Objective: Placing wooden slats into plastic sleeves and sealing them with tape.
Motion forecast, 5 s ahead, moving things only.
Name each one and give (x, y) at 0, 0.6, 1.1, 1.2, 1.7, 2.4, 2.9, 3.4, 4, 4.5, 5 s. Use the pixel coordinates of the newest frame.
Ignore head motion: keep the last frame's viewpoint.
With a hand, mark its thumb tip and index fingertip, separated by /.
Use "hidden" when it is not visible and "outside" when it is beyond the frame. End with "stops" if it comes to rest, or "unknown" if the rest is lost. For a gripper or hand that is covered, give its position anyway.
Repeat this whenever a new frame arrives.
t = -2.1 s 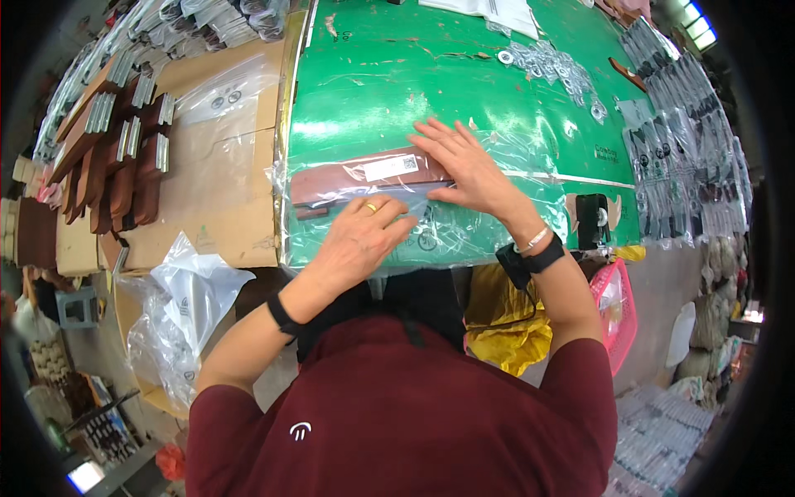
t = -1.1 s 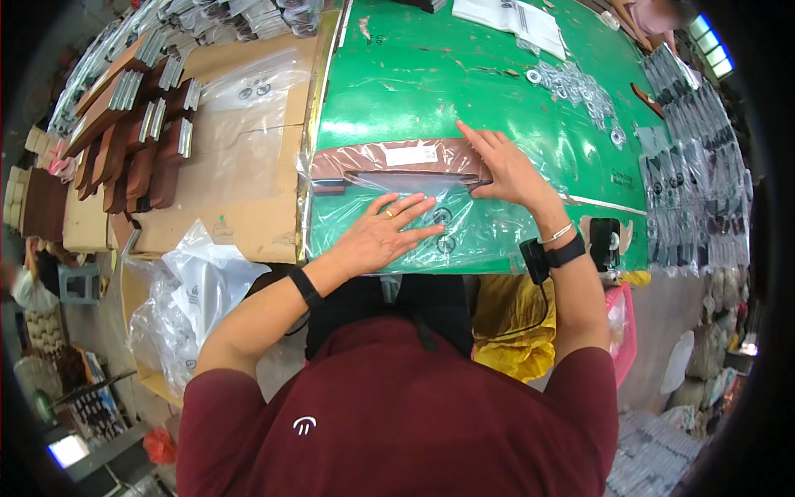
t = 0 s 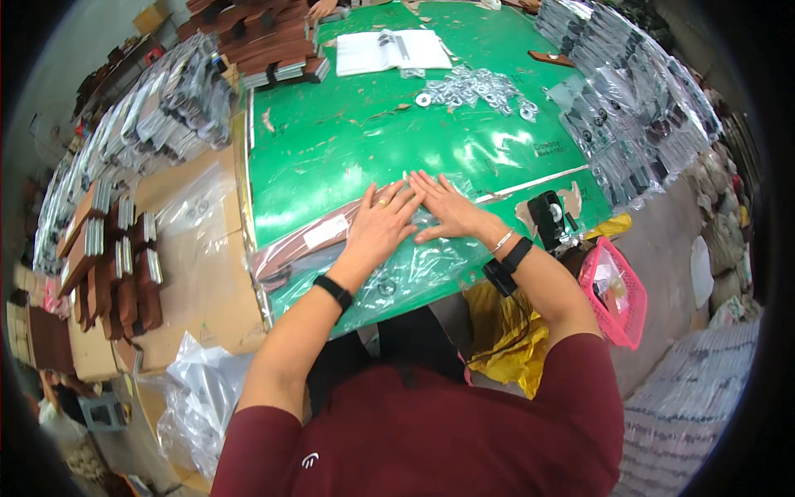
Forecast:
clear plastic sleeve: (373, 255) (379, 259) (391, 251) (395, 253) (396, 248) (382, 253) (386, 250) (384, 248) (375, 251) (354, 265) (351, 267)
small packet of metal washers: hidden (466, 101) (505, 182) (496, 208) (498, 208) (370, 260) stops
left hand: (418, 229)/(426, 194) (413, 248)/(425, 210) (423, 224)/(432, 183) (442, 212)/(455, 175) (472, 210)/(474, 205) (473, 253)/(488, 237) (404, 268)/(419, 246) (400, 269)/(418, 243) (405, 266)/(423, 241) (413, 264)/(427, 240) (361, 256)/(366, 249)
right hand: (419, 233)/(412, 182) (462, 109)/(475, 101) (497, 195)/(500, 190) (488, 221)/(495, 215) (484, 208)/(480, 204) (460, 209)/(435, 195) (454, 166)/(447, 166) (456, 160)/(474, 132) (451, 170)/(453, 172) (362, 209)/(366, 203) (364, 213)/(367, 208)

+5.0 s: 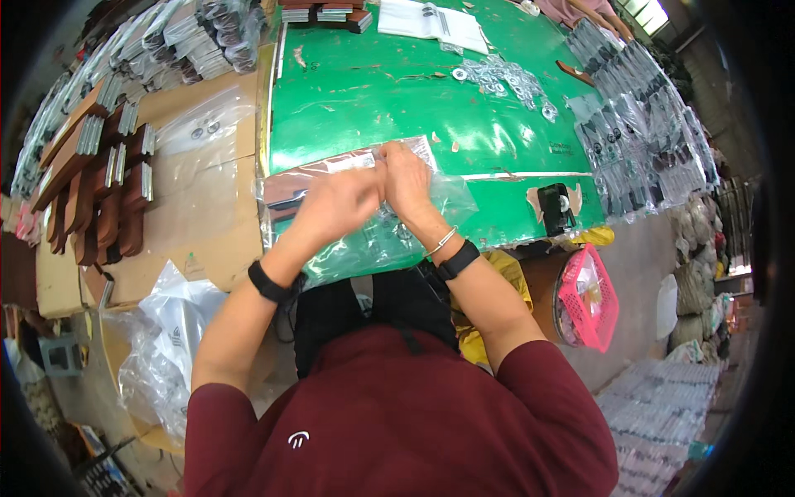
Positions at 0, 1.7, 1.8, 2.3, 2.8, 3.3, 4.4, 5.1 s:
brown wooden slats: (342, 170) (344, 175) (343, 176) (344, 177) (341, 178) (337, 173) (344, 183) (343, 186)
clear plastic sleeve: (360, 214) (360, 215) (359, 214) (359, 214) (347, 199) (343, 179) (344, 183) (343, 186)
left hand: (377, 202)/(380, 197) (375, 183)/(398, 147) (376, 183)/(400, 147) (373, 187)/(399, 149) (366, 181)/(392, 151) (313, 205)/(322, 175) (387, 163)/(383, 160) (388, 157)/(374, 163)
right hand: (382, 162)/(386, 158) (445, 216)/(452, 199) (441, 218)/(447, 200) (431, 214)/(432, 201) (412, 158)/(409, 150) (405, 153)/(405, 147) (414, 174)/(417, 162) (409, 157)/(413, 167)

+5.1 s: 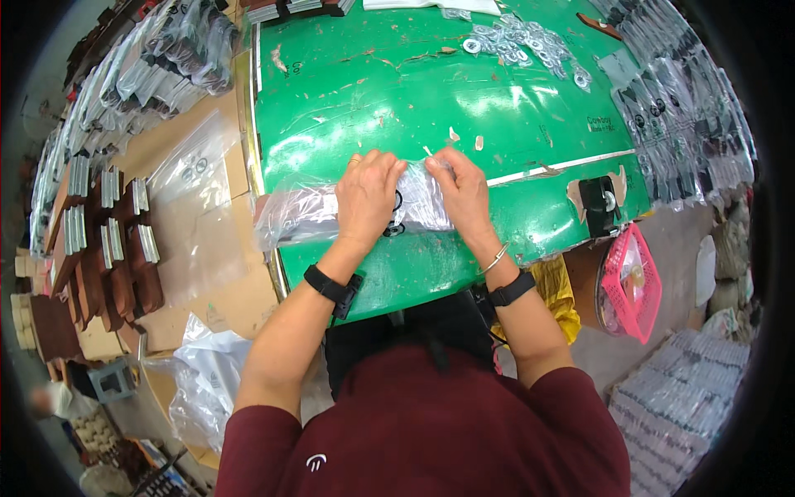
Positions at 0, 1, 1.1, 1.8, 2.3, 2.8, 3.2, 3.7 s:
brown wooden slats: (356, 206) (361, 189) (366, 189) (378, 232) (390, 233) (461, 226) (494, 215) (497, 219)
clear plastic sleeve: (356, 206) (361, 189) (366, 189) (378, 232) (390, 233) (461, 226) (494, 215) (497, 219)
left hand: (403, 165)/(389, 173) (424, 160)/(420, 157) (434, 166)/(430, 159) (425, 209)/(452, 190) (427, 222)/(444, 205) (508, 229)/(520, 213) (533, 220)/(547, 204) (531, 224)/(546, 208)
right hand: (429, 162)/(436, 170) (454, 147)/(451, 144) (461, 150)/(455, 145) (467, 188)/(460, 165) (497, 186)/(500, 163) (583, 210)/(606, 195) (604, 212)/(612, 204) (594, 235)/(594, 232)

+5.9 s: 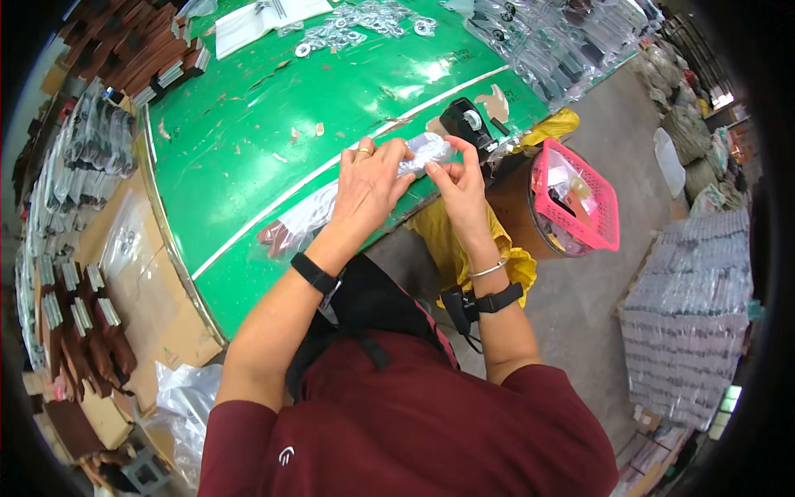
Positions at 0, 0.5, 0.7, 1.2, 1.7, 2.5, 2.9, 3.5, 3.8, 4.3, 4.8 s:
brown wooden slats: (355, 194) (342, 191) (344, 178) (339, 179) (331, 183) (318, 191) (326, 170) (336, 173) (335, 173) (335, 174) (329, 178)
clear plastic sleeve: (355, 194) (342, 191) (344, 178) (339, 179) (331, 183) (318, 191) (326, 170) (336, 173) (335, 173) (335, 174) (329, 178)
left hand: (408, 179)/(407, 157) (397, 167)/(386, 141) (352, 194)/(320, 133) (290, 217)/(256, 184) (246, 193)/(257, 195) (265, 248)/(274, 240) (301, 251)/(294, 231) (300, 253)/(276, 223) (298, 252)/(275, 224) (296, 253)/(273, 226) (303, 248)/(277, 220)
right hand: (429, 167)/(445, 141) (406, 176)/(391, 125) (405, 170)/(386, 121) (404, 162)/(382, 118) (406, 166)/(389, 123) (396, 136)/(376, 112) (455, 128)/(452, 104) (482, 130)/(496, 120) (504, 146)/(508, 137) (499, 157)/(499, 153) (385, 190)/(386, 189)

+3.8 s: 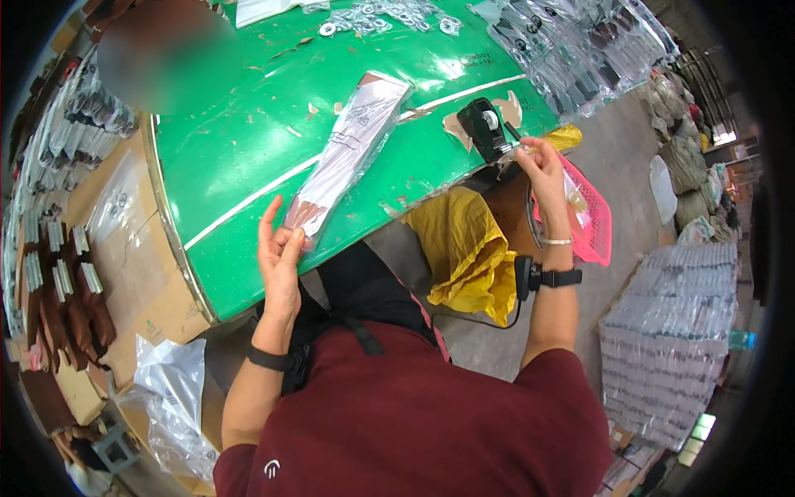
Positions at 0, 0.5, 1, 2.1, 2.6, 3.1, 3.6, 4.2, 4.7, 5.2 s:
left hand: (302, 230)/(280, 199) (300, 232)/(277, 202) (308, 227)/(282, 195) (325, 222)/(285, 181) (325, 222)/(289, 181) (323, 218)/(309, 184) (317, 222)/(306, 191) (304, 231)/(295, 198) (357, 193)/(349, 132) (353, 176)/(359, 125)
right hand: (514, 151)/(518, 143) (506, 160)/(506, 157) (399, 177)/(399, 177) (320, 192)/(328, 191) (326, 192)/(334, 191) (321, 203)/(329, 194) (347, 224)/(354, 207) (379, 208)/(392, 203) (487, 144)/(507, 131) (496, 139)/(508, 131)

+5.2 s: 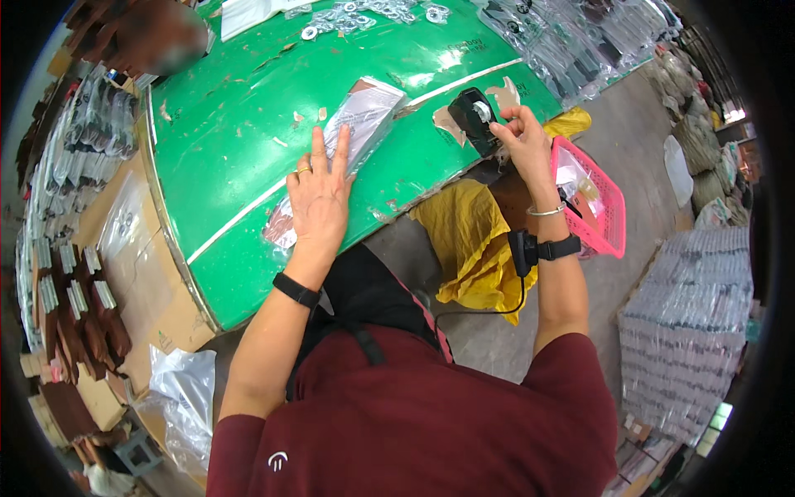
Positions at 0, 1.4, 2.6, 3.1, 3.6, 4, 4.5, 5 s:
brown wooden slats: (338, 159) (334, 159) (331, 156) (307, 198) (276, 197) (273, 212) (295, 247) (326, 203)
clear plastic sleeve: (338, 159) (334, 159) (331, 156) (307, 198) (276, 197) (273, 212) (295, 247) (326, 203)
left hand: (344, 180)/(343, 129) (346, 175)/(340, 128) (329, 162)/(330, 125) (287, 196)/(312, 177) (288, 228)/(238, 177) (268, 252)/(239, 194) (250, 317)/(261, 235) (234, 254)/(273, 143)
right hand: (492, 129)/(505, 120) (376, 141)/(379, 141) (362, 152)/(371, 146) (322, 168)/(335, 161) (296, 187)/(297, 175) (312, 197)/(289, 147) (397, 220)/(343, 109) (420, 241)/(404, 157)

